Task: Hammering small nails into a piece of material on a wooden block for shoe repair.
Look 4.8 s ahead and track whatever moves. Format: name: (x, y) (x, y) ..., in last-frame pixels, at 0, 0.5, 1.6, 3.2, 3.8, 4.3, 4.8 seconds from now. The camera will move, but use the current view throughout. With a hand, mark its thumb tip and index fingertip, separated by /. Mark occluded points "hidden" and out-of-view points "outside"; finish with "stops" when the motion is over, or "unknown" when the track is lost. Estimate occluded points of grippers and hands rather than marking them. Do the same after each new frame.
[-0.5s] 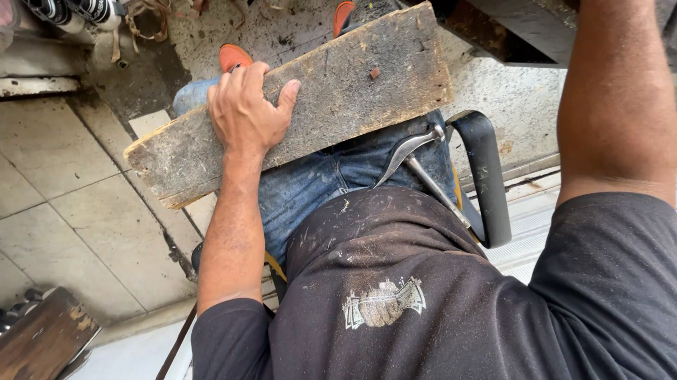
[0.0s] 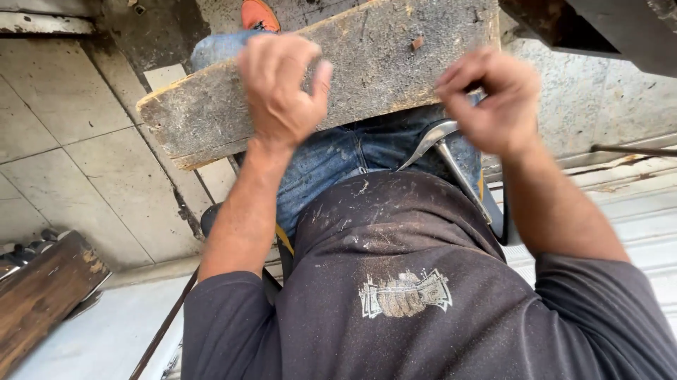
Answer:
small brown heel piece: (417, 43) (417, 43) (412, 70) hidden hidden hidden (406, 54)
small nail: hidden (384, 121) hidden hidden hidden hidden (405, 50)
left hand: (327, 61)/(315, 54) (383, 125)/(380, 118) (348, 105)/(349, 102) (396, 65)/(375, 35) (399, 57)/(390, 44) (397, 59)/(390, 44) (378, 62)/(374, 36)
right hand: (444, 81)/(445, 96) (391, 116)/(403, 108) (402, 71)/(413, 64) (469, 67)/(484, 61) (418, 44)/(431, 52) (418, 41)/(426, 50) (416, 46)/(425, 53)

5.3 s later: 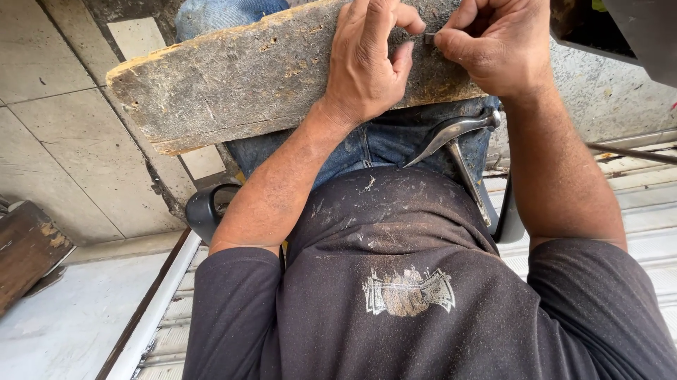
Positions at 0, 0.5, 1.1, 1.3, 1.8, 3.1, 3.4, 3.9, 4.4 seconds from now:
metal cobbler's hammer: (455, 148) (455, 148) (461, 143) (522, 130) (489, 61) (459, 140) stops
left hand: (403, 47)/(406, 4) (430, 38)/outside (433, 31)/outside (432, 25)/outside (427, 22)/outside (431, 39)/outside (427, 51)/outside (430, 55)/(437, 2) (437, 45)/(433, 34)
right hand: (437, 35)/(453, 35) (431, 33)/(458, 35) (467, 179)/(474, 170) (519, 171)/(509, 168) (493, 102)/(502, 57) (465, 178)/(477, 154) (462, 178)/(473, 153) stops

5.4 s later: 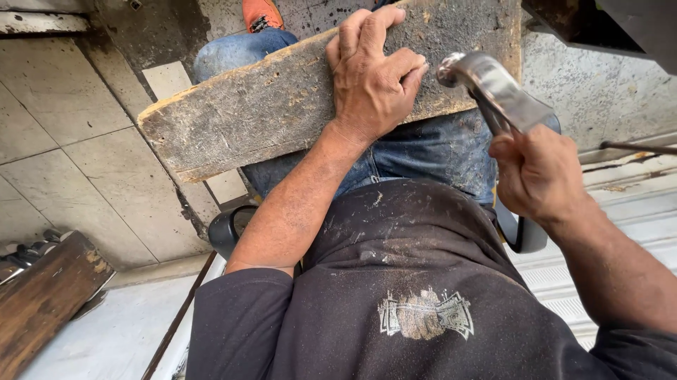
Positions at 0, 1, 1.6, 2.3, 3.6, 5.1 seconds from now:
metal cobbler's hammer: (499, 108) (515, 140) (505, 150) (504, 153) (482, 97) (450, 150)
small brown heel piece: hidden hidden (426, 67) hidden (431, 70) (384, 48)
small nail: (427, 64) hidden hidden hidden hidden (385, 38)
left hand: (423, 65)/(412, 71) (413, 73)/(427, 62) (422, 78)/(422, 64) (425, 74)/(421, 71) (421, 72)/(415, 70) (375, 48)/(383, 41)
right hand: (507, 146)/(505, 156) (510, 178)/(513, 147) (503, 184)/(502, 174) (501, 186)/(505, 187) (499, 136)/(497, 128) (463, 191)/(462, 165)

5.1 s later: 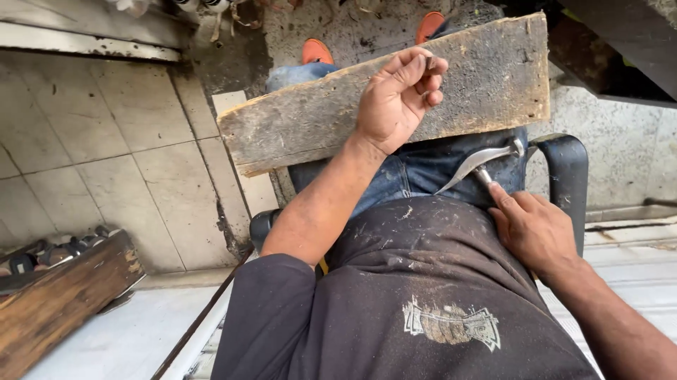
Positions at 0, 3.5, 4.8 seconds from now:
small brown heel piece: (429, 63) hidden (463, 76)
left hand: (422, 66)/(429, 61) (404, 103)/(403, 84) (405, 107)/(405, 86)
right hand: (493, 214)/(493, 188) outside unknown

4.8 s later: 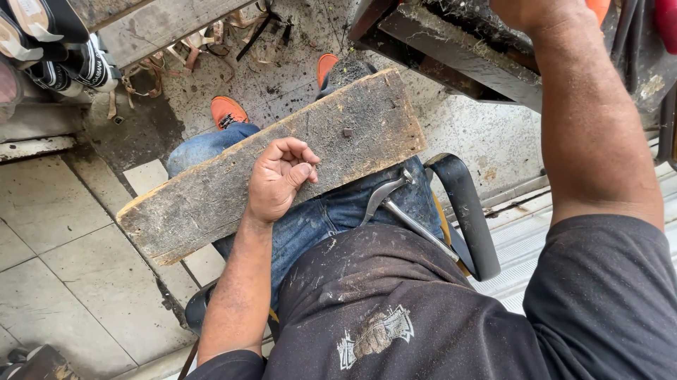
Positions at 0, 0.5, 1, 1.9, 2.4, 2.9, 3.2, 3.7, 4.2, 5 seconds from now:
small brown heel piece: (347, 133) (347, 133) (347, 133) (351, 144) (352, 148) (351, 136) (353, 132) (330, 115) (342, 121) (352, 137)
left hand: (308, 167)/(303, 147) (310, 168)/(305, 147) (335, 161)/(332, 149) (350, 150)/(350, 120) (349, 157)/(354, 126) (351, 135)/(350, 126) (345, 142)/(343, 109) (322, 119)/(306, 100) (338, 125)/(318, 108) (355, 140)/(337, 109)

